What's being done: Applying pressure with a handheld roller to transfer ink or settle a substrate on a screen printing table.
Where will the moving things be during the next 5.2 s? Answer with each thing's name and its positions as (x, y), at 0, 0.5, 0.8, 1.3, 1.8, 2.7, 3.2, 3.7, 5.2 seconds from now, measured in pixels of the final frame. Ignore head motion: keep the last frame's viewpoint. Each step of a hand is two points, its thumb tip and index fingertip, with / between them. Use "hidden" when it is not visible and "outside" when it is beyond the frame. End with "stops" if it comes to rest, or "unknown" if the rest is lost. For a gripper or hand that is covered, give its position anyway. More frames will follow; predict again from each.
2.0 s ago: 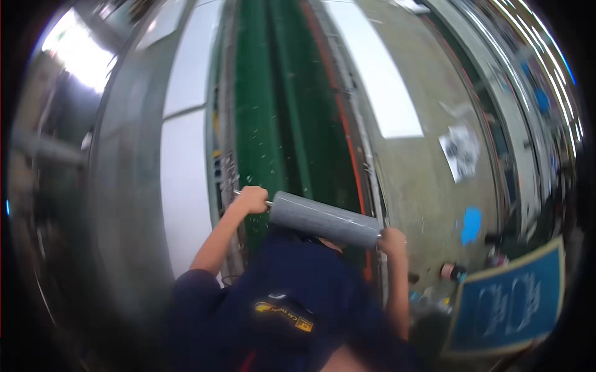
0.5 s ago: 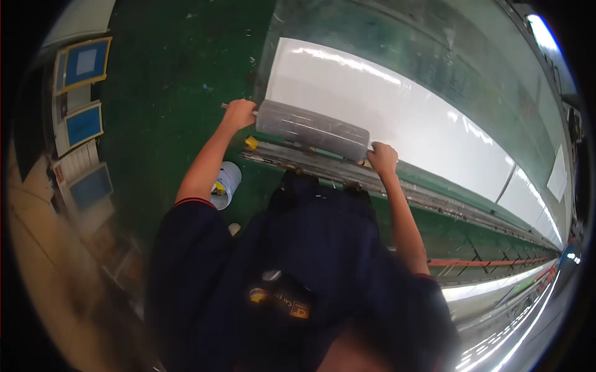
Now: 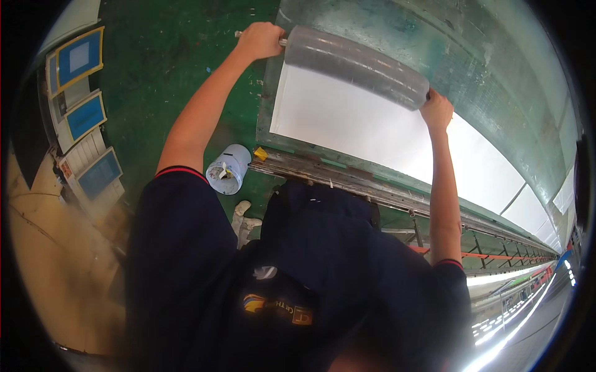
gray hand roller with metal handles: (359, 65) (341, 107) (325, 143) (376, 176) (425, 154) (404, 178) (445, 198) (492, 141) (495, 197)
left hand: (279, 44)/(278, 40) (272, 93)/(268, 87) (262, 128)/(260, 122) (328, 163)/(325, 153) (368, 98)/(365, 93) (352, 148)/(343, 148) (418, 174)/(408, 174) (481, 98)/(470, 95) (484, 170)/(479, 173)
right hand: (427, 100)/(426, 96) (405, 132)/(406, 130) (383, 163)/(385, 161) (416, 194)/(418, 190) (470, 158)/(468, 160) (448, 187)/(445, 191) (477, 200)/(473, 204) (521, 148)/(519, 148) (513, 197)/(511, 197)

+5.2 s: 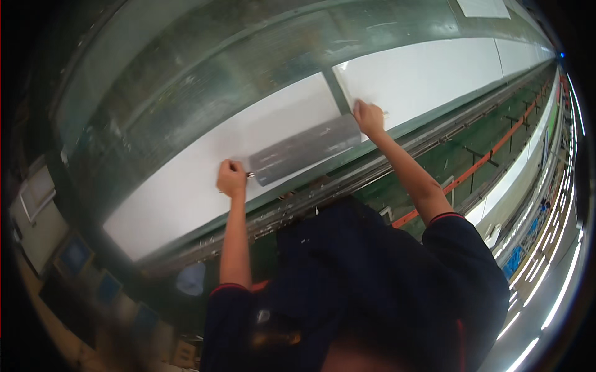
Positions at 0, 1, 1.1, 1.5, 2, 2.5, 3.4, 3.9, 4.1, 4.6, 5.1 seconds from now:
gray hand roller with metal handles: (304, 149) (315, 177) (325, 176) (389, 139) (368, 58) (388, 117) (436, 87) (421, 49) (433, 75) (444, 116) (473, 89)
left hand: (232, 160)/(233, 167) (254, 194)/(252, 202) (267, 192)/(264, 200) (336, 144)/(330, 153) (292, 51)/(287, 63) (327, 125)/(322, 136) (389, 80)/(387, 89) (369, 31)/(359, 30) (391, 66)/(384, 70) (409, 120)/(401, 131) (445, 76)/(441, 84)
right hand: (355, 104)/(357, 106) (364, 140)/(369, 146) (370, 138)/(375, 143) (426, 112)/(427, 116) (406, 24)/(405, 28) (424, 85)/(423, 87) (456, 68)/(455, 66) (447, 27)/(447, 31) (455, 56)/(454, 60) (466, 97)/(464, 101) (485, 73)/(485, 75)

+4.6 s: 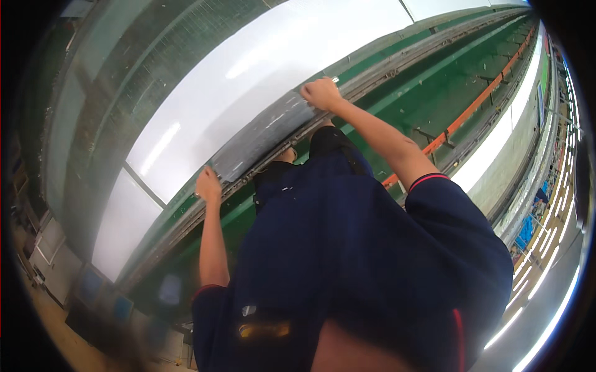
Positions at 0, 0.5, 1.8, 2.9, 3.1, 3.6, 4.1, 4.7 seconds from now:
gray hand roller with metal handles: (264, 136) (320, 71) (340, 80) outside (367, 16) (395, 53) (421, 15) outside
left hand: (206, 164)/(211, 175) (246, 84)/(249, 96) (282, 102)/(283, 119) outside/(271, 5) (314, 24)/(310, 31) (343, 64)/(344, 81) (371, 6)/(374, 19) outside
right hand: (302, 91)/(310, 94) (359, 31)/(364, 34) (375, 46)/(381, 50) outside outside (421, 29)/(424, 33) (438, 1)/(438, 4) outside

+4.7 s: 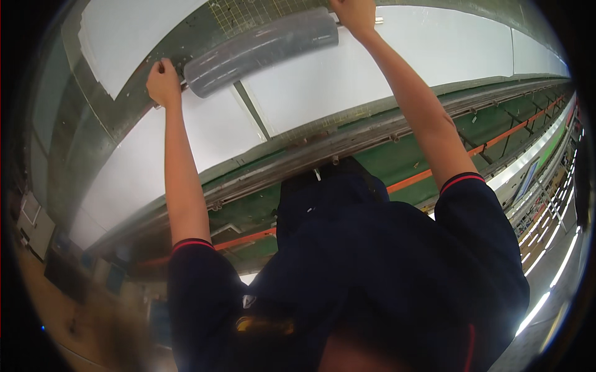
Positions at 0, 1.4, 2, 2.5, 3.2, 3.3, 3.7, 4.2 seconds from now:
gray hand roller with metal handles: (260, 49) (336, 10) (365, 91) (381, 111) (443, 49) (441, 30) (437, 19) (438, 94)
left hand: (165, 60)/(170, 68) outside/(232, 2) (283, 91)/(279, 100) (318, 118)/(310, 129) (388, 20)/(382, 25) outside outside (387, 93)/(383, 97)
right hand: outside outside (421, 62)/(423, 67) (430, 91)/(430, 94) (477, 37)/(474, 39) (478, 18)/(475, 19) outside (471, 80)/(469, 79)

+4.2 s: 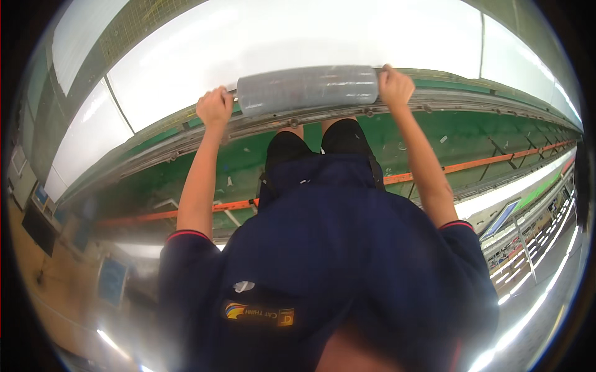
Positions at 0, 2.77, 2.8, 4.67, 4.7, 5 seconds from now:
gray hand roller with metal handles: (307, 88) (474, 51) (474, 45) (507, 75) (507, 70) (499, 25)
left hand: (226, 91)/(225, 96) (420, 13)/(413, 19) (420, 4)/(412, 10) (480, 50)/(473, 54) (480, 42)/(474, 46) outside
right hand: (384, 72)/(384, 71) (501, 52)/(499, 53) (502, 46)/(500, 47) (524, 73)/(523, 74) (524, 68)/(524, 69) (524, 23)/(524, 24)

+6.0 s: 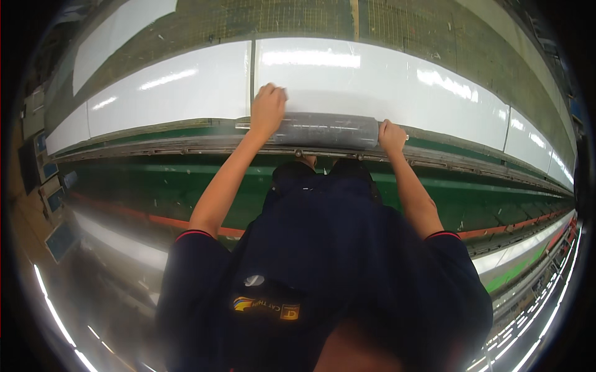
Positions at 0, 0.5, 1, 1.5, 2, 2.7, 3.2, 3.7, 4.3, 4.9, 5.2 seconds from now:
gray hand roller with metal handles: (323, 130) (319, 129) (321, 127) (385, 184) hidden hidden (322, 129) (319, 133) (397, 136) (397, 54) (399, 77)
left hand: (284, 94)/(282, 97) (477, 169)/(474, 153) (436, 176)/(436, 166) (426, 130)/(424, 122) (426, 205)/(427, 199) (416, 179)/(417, 172) (262, 93)/(256, 97) (254, 119)/(247, 127) (338, 106)/(333, 112) (350, 20)/(339, 23) (353, 45)/(341, 50)
right hand: (383, 122)/(386, 129) (379, 126)/(381, 130) (378, 132)/(379, 132) (259, 269)/(286, 243) outside (224, 352)/(239, 325) (377, 148)/(380, 147) (375, 132)/(376, 137) (442, 133)/(441, 139) (453, 46)/(453, 52) (452, 73)/(452, 77)

